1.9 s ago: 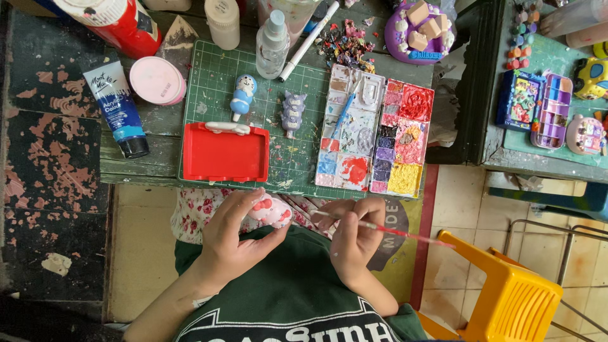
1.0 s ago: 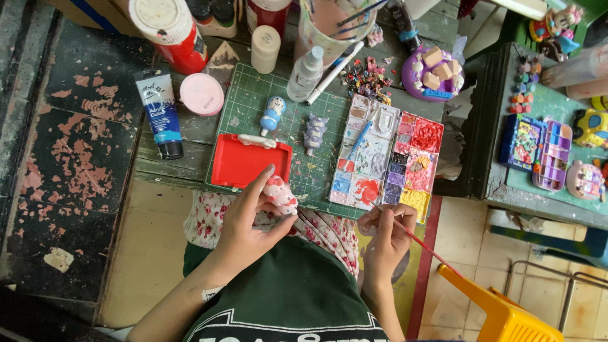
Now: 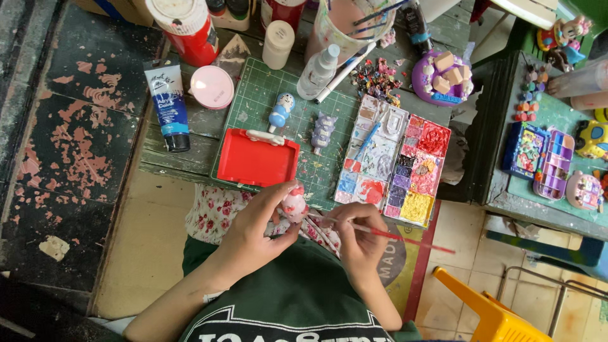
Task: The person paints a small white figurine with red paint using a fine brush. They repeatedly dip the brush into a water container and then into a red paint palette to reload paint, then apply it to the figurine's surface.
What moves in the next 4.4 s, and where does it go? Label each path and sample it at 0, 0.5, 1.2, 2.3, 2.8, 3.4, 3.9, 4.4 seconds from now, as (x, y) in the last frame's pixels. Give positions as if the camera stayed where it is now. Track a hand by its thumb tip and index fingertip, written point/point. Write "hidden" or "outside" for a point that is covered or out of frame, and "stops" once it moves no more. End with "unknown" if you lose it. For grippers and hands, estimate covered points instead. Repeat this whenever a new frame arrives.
white and pink figurine with red bows: (294, 203) (297, 205) (299, 208) (301, 213) (302, 215) (300, 213) (296, 208) (297, 209)
fine red-handled paintbrush: (380, 234) (375, 247) (382, 240) (385, 234) (386, 230) (391, 225) (389, 225) (391, 221)
left hand: (297, 228)/(294, 183) (299, 229)/(298, 185) (300, 230)/(302, 190) (299, 228)/(305, 198) (299, 228)/(306, 199) (301, 230)/(303, 194) (301, 229)/(295, 187) (303, 229)/(296, 185)
right hand: (342, 220)/(345, 220) (327, 224)/(333, 223) (333, 224)/(335, 224) (336, 222)/(337, 222) (340, 216)/(342, 215) (348, 211)/(349, 210) (354, 212)/(354, 214) (355, 205)/(356, 207)

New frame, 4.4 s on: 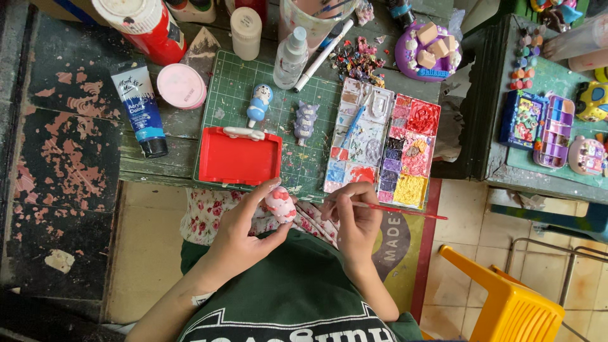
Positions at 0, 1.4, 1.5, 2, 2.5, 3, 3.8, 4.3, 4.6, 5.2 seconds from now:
white and pink figurine with red bows: (279, 204) (261, 180) (261, 180) (259, 178) (257, 174) (259, 169) (273, 202) (264, 196) stops
fine red-handled paintbrush: (380, 208) (388, 223) (388, 219) (390, 211) (398, 210) (400, 208) (388, 213) (415, 207) (384, 209) (372, 206)
left hand: (288, 224)/(276, 180) (279, 202)/(249, 159) (279, 203)/(249, 159) (278, 202)/(244, 155) (276, 194)/(245, 151) (276, 193)/(246, 146) (292, 223)/(264, 178) (282, 225)/(256, 168) stops
right hand: (342, 195)/(343, 196) (355, 205)/(355, 202) (355, 205)/(354, 204) (356, 205)/(354, 208) (361, 203)/(359, 205) (363, 197)/(360, 199) (339, 210)/(341, 210) (371, 184)/(372, 182) (356, 190)/(358, 189) (343, 190)/(348, 189)

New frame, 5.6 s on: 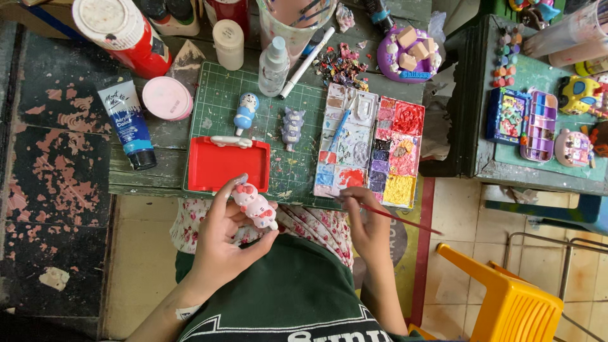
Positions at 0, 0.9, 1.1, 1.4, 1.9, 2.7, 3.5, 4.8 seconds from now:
white and pink figurine with red bows: (254, 206) (268, 223) stops
fine red-handled paintbrush: (385, 214) (363, 231) (363, 233) (363, 234) (364, 237) (364, 236) (367, 234) (369, 263)
left hand: (273, 234)/(246, 176) (283, 256)/(261, 189) (284, 257)/(261, 189) (283, 258)/(263, 189) (283, 258)/(263, 189) (281, 258)/(260, 189) (283, 256)/(260, 189) (284, 237)/(253, 198)
right hand: (348, 198)/(346, 194) (314, 236)/(321, 232) (313, 236)/(321, 232) (311, 237)/(321, 233) (311, 238)/(319, 233) (313, 239)/(322, 233) (317, 230)/(324, 226) (313, 242)/(323, 236)

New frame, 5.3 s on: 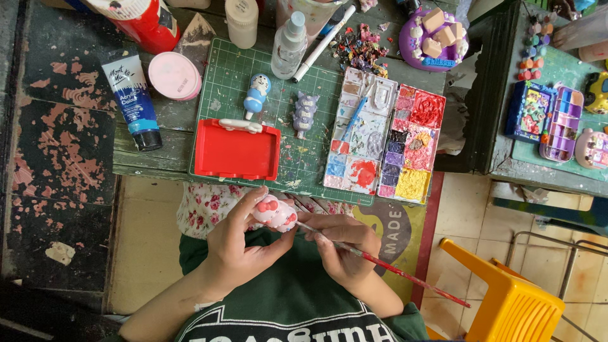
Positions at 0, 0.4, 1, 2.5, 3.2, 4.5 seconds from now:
fine red-handled paintbrush: (380, 263) (380, 255) (382, 252) (381, 242) stops
right hand: (320, 234)/(324, 230) (322, 235)/(333, 228) (324, 228)/(335, 222) (324, 234)/(334, 228) (320, 234)/(338, 228) (327, 227)/(342, 222)

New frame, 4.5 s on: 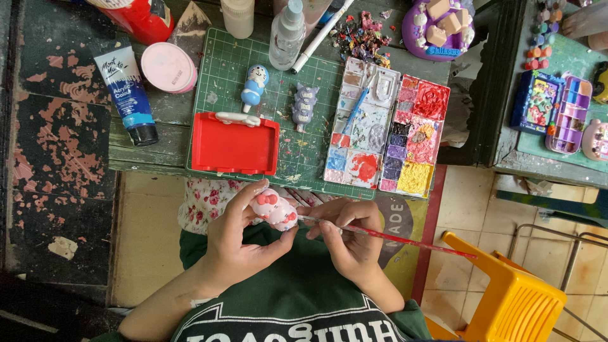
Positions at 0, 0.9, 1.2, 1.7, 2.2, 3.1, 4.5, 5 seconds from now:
fine red-handled paintbrush: (384, 237) (383, 231) (384, 228) (384, 247) (383, 252) (385, 250) (383, 249) (384, 240)
right hand: (327, 222)/(342, 217) (327, 226)/(341, 221) (331, 219)/(346, 216) (322, 224)/(339, 222) (320, 226)/(337, 231) (326, 226)/(341, 228) (320, 227)/(337, 229) (325, 218)/(340, 220)

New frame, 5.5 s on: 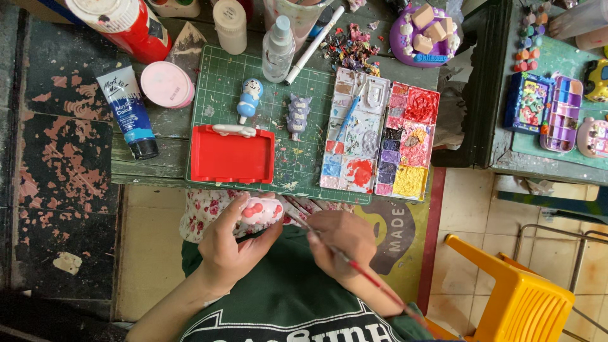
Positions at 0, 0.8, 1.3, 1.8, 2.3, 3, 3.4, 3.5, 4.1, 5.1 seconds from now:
white and pink figurine with red bows: (261, 211) (263, 213) (262, 214) (262, 213) (262, 212) (262, 211) (263, 211) (263, 211) (263, 209) (256, 182)
fine red-handled paintbrush: (357, 268) (338, 282) (333, 285) (337, 281) (335, 283) (357, 268) (359, 272) (355, 277) (359, 274) (363, 238)
left hand: (278, 215)/(245, 195) (279, 219)/(244, 202) (277, 220)/(242, 202) (277, 218)/(243, 200) (278, 218)/(243, 199) (278, 219)/(242, 199) (278, 220)/(245, 198) (277, 219)/(246, 197) (278, 217)/(247, 195) (280, 204)/(245, 157)
right hand: (310, 229)/(324, 237) (289, 229)/(308, 236) (283, 235)/(301, 240) (289, 228)/(308, 235) (285, 232)/(304, 237) (297, 233)/(308, 237) (293, 229)/(306, 235) (284, 234)/(300, 234) (292, 231)/(304, 234) (331, 192)/(321, 187)

